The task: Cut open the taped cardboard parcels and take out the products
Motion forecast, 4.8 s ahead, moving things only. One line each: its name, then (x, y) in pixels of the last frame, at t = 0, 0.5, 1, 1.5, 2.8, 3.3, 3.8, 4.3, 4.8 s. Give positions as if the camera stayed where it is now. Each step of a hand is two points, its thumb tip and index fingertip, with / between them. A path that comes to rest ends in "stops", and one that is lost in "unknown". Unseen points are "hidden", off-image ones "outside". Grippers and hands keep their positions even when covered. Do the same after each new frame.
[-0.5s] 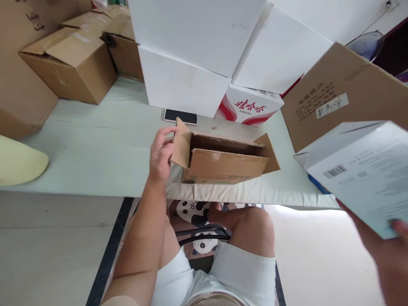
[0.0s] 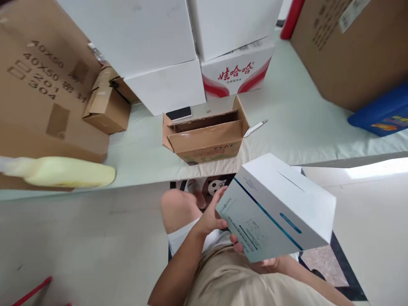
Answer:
brown cardboard parcel with green print: (205, 136) (205, 136) (205, 136) (205, 136) (205, 136) (205, 136) (207, 138) (246, 120) hidden
light blue and white product box: (274, 208) (232, 214) (218, 230) (187, 38) (260, 61) (248, 77) stops
left hand: (227, 229)/(235, 196) (194, 199)/(197, 175) (219, 218)/(218, 161) (164, 58)/(180, 70) unknown
right hand: (258, 219)/(225, 220) (284, 210)/(258, 186) (262, 251)/(240, 191) (216, 32)/(212, 65) (291, 72)/(296, 73) unknown

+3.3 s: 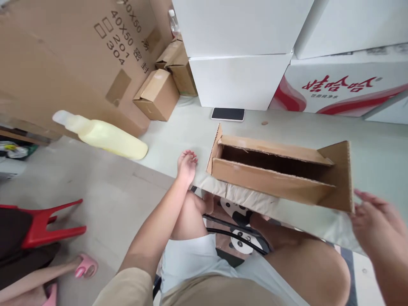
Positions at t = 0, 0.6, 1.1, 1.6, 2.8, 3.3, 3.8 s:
brown cardboard parcel with green print: (277, 172) (267, 169) (355, 179) hidden outside outside hidden
left hand: (194, 150)/(193, 150) (194, 187)/(189, 184) (198, 187)/(198, 190) (217, 178)/(217, 183) (234, 146)/(233, 154) (239, 148)/(237, 157) (242, 149)/(237, 156)

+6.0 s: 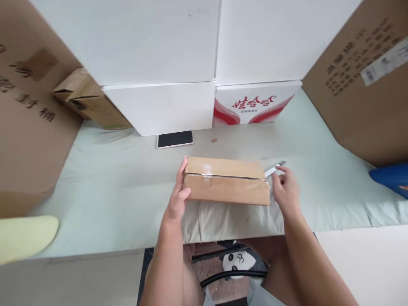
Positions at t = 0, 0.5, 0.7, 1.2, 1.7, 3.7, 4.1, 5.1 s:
plain brown taped cardboard parcel: (226, 181) (253, 191) (259, 194) (269, 203) (272, 204) (262, 216) (263, 217) (327, 234)
white Super Meal box: hidden hidden hidden hidden hidden (255, 207) (255, 207) (281, 204)
white utility knife: (274, 169) (290, 165) (317, 155) (339, 227) (316, 226) (272, 170) stops
left hand: (190, 187)/(188, 161) (215, 200)/(205, 176) (221, 203)/(212, 177) (234, 214)/(224, 186) (237, 215)/(226, 187) (193, 209)/(206, 209) (190, 218)/(194, 207) (286, 224)/(268, 220)
right hand: (273, 174)/(272, 170) (296, 170)/(290, 165) (323, 165)/(324, 156) (361, 242)/(334, 229) (316, 232)/(297, 221) (322, 214)/(274, 212) (326, 223)/(290, 218) (336, 228)/(308, 224)

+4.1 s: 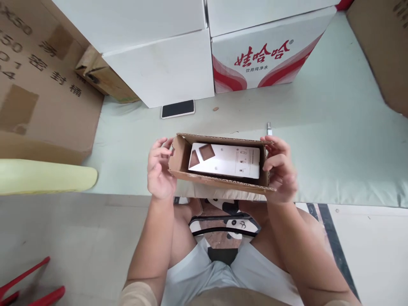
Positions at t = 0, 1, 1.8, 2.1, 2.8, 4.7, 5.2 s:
plain brown taped cardboard parcel: (220, 166) (249, 171) (210, 162) (215, 169) (208, 167) (275, 128) (277, 118)
white Super Meal box: (224, 161) (256, 163) (220, 150) (222, 161) (209, 156) (193, 239) (199, 211)
left hand: (158, 164)/(169, 160) (251, 178)/(238, 176) (200, 148)/(197, 149) (224, 155)/(212, 144) (212, 148)/(204, 129) (133, 283)/(142, 197) (172, 208)/(173, 176)
right hand: (291, 177)/(262, 176) (301, 182)/(279, 181) (256, 184)/(254, 183) (253, 183)/(245, 185) (250, 174)/(238, 185) (313, 163)/(310, 162) (225, 235)/(222, 206)

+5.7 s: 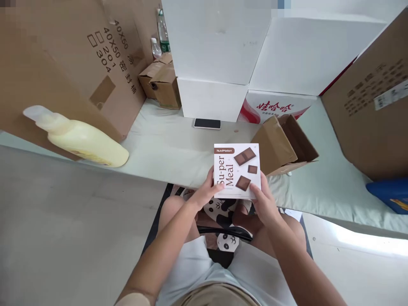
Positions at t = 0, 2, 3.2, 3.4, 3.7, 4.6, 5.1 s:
plain brown taped cardboard parcel: (284, 144) (284, 144) (336, 134) (331, 119) (319, 109) (268, 109) hidden
white Super Meal box: (237, 171) (310, 113) (310, 113) hidden hidden hidden hidden
left hand: (227, 179)/(221, 162) (225, 169)/(226, 163) (227, 170)/(228, 163) (226, 170)/(227, 163) (225, 170)/(226, 164) (228, 172)/(227, 168) (215, 163)/(207, 161)

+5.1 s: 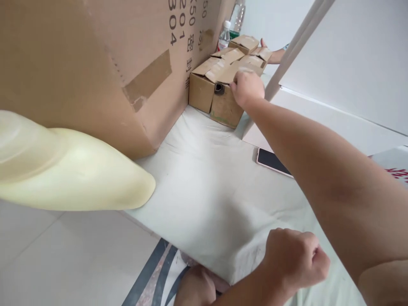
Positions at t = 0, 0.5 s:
worn taped cardboard parcel with dark corner mark: (235, 94) (230, 116)
left hand: (314, 258)/(305, 256) (301, 230)/(297, 245)
right hand: (232, 83)/(232, 84) (241, 112)/(243, 121)

